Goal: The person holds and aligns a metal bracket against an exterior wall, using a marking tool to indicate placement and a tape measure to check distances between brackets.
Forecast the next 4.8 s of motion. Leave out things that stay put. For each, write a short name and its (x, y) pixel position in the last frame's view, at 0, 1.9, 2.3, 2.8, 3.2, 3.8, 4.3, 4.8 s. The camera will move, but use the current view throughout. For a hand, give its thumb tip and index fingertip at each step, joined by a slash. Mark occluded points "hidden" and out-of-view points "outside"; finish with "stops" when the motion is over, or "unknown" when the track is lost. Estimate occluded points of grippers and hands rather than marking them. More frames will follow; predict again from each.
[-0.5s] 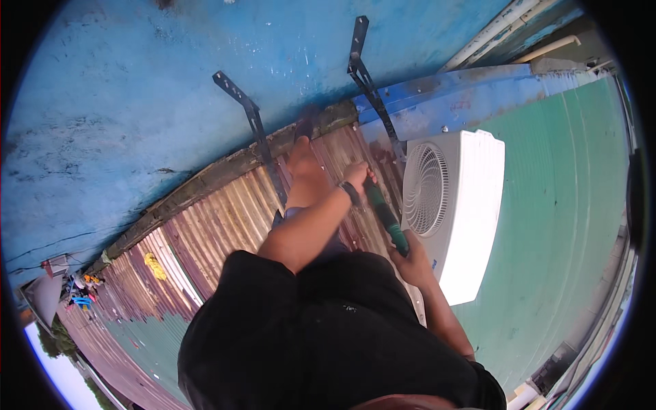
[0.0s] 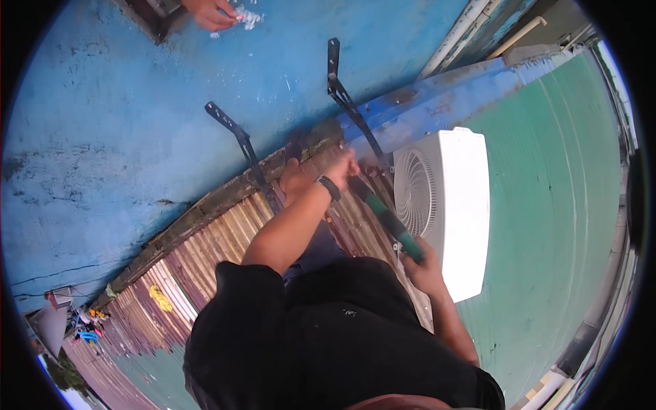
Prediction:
green and black power drill: (382, 212) (409, 224) (406, 230) (408, 226) (397, 227) (386, 217) (380, 205) (362, 154)
left hand: (351, 149)/(352, 153) (393, 139)/(401, 152) (354, 142)/(364, 146) (350, 139)/(360, 144) (356, 154)/(360, 148) (354, 150)/(356, 148) (350, 149)/(355, 149) (344, 116)/(344, 114)
right hand: (404, 253)/(407, 248) (407, 258)/(416, 250) (411, 278)/(416, 269) (413, 275)/(417, 265) (406, 274)/(409, 265) (396, 267)/(401, 258) (385, 248)/(391, 242) (366, 181)/(371, 175)

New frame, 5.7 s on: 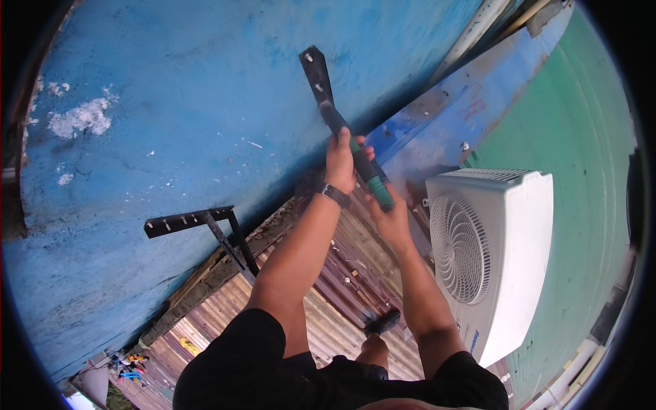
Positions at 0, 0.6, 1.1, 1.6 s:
green and black power drill: (362, 163) (369, 145) (357, 140) (357, 140)
left hand: (344, 127)/(349, 131) (350, 103)/(354, 109) (337, 100)/(341, 104) (339, 101)/(343, 106)
right hand: (368, 196)/(372, 192) (375, 181)/(383, 173) (369, 179)/(376, 163) (368, 179)/(375, 163)

